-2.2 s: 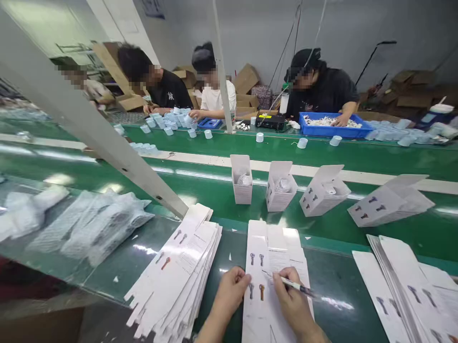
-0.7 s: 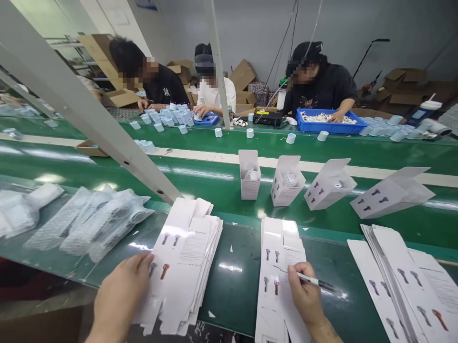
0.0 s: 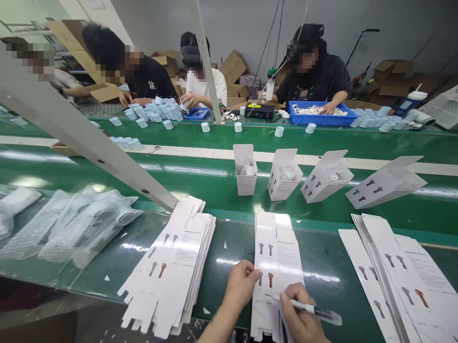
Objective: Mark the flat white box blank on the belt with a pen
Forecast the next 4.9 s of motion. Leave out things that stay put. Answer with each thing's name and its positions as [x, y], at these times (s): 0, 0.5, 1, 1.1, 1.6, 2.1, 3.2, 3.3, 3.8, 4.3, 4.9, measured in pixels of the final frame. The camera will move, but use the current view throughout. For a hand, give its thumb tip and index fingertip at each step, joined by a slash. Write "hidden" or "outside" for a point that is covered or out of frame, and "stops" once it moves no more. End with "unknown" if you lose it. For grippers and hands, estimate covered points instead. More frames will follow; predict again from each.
pen: [306, 308] [326, 299] [302, 272] [303, 273] [301, 319] [329, 303] [299, 273] [296, 270] [306, 295] [292, 311] [315, 279]
flat white box blank: [277, 273] [264, 271] [187, 265] [172, 264] [172, 264] [172, 264] hidden hidden hidden hidden hidden
flat white box blank: hidden [287, 279] [287, 279] [287, 279] [287, 279] [282, 282] [182, 259] [175, 257] stops
left hand: [256, 273]/[255, 277] [247, 266]/[240, 271] unknown
right hand: [285, 291]/[288, 304] [301, 282]/[302, 294] [287, 261]/[291, 273] [288, 261]/[292, 273] [280, 307]/[284, 320] [311, 280]/[311, 284] [287, 264]/[289, 273] [284, 263]/[285, 271] [285, 281]/[286, 290] [273, 301]/[276, 311] [301, 266]/[300, 276]

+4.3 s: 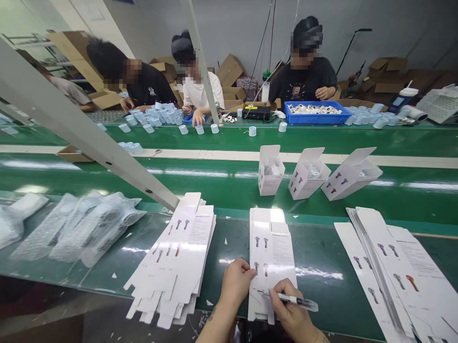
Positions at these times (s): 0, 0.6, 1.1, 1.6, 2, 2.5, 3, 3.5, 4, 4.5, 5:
pen: [289, 298] [310, 269] [322, 276] [310, 260] [290, 256] [289, 300] [320, 286] [326, 283] [312, 260] [286, 254] [286, 292]
flat white box blank: [272, 265] [272, 265] [272, 266] [175, 253] [169, 252] [169, 252] [169, 252] [169, 252] hidden hidden hidden
flat white box blank: hidden hidden hidden [270, 264] [270, 264] [270, 264] [270, 264] [275, 262] [176, 250] stops
left hand: [251, 272]/[250, 274] [249, 276]/[247, 278] [252, 274]/[249, 278] [151, 263]/[148, 269] [239, 274]/[239, 273] [248, 273]/[249, 278] [248, 275]/[250, 280] [265, 276]/[259, 278] [160, 260]/[165, 264] [247, 273]/[251, 272] [244, 270]/[251, 274]
right hand: [271, 290]/[275, 299] [297, 257]/[297, 267] [309, 259]/[308, 265] [294, 248]/[296, 257] [277, 248]/[280, 257] [273, 290]/[277, 301] [298, 272]/[297, 277] [314, 264]/[312, 273] [297, 248]/[297, 256] [277, 246]/[279, 254] [271, 284]/[272, 293]

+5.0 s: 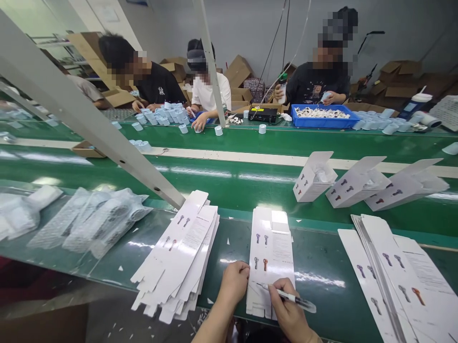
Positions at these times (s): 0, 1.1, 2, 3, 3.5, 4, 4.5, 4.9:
pen: [286, 295] [295, 255] [285, 292] [322, 292] [323, 296] [306, 278] [300, 265] [367, 280]
flat white box blank: [271, 262] [175, 249] [175, 248] [175, 248] [175, 248] hidden hidden hidden
flat white box blank: hidden [275, 259] [275, 259] [275, 259] [277, 262] [178, 246] [182, 245] [182, 245]
flat white box blank: hidden hidden hidden hidden hidden [266, 274] [265, 272] [275, 257]
left hand: [245, 271]/[252, 276] [152, 271]/[149, 269] [247, 267]/[252, 268] [251, 264]/[256, 267] [253, 264]/[255, 273] [153, 246]/[148, 254] [252, 279]/[252, 277] [279, 290]/[268, 264]
right hand: [272, 287]/[272, 296] [282, 246]/[283, 253] [272, 285]/[272, 292] [316, 271]/[310, 264] [315, 267]/[306, 260] [287, 257]/[283, 252] [285, 253]/[285, 263] [348, 255]/[352, 269]

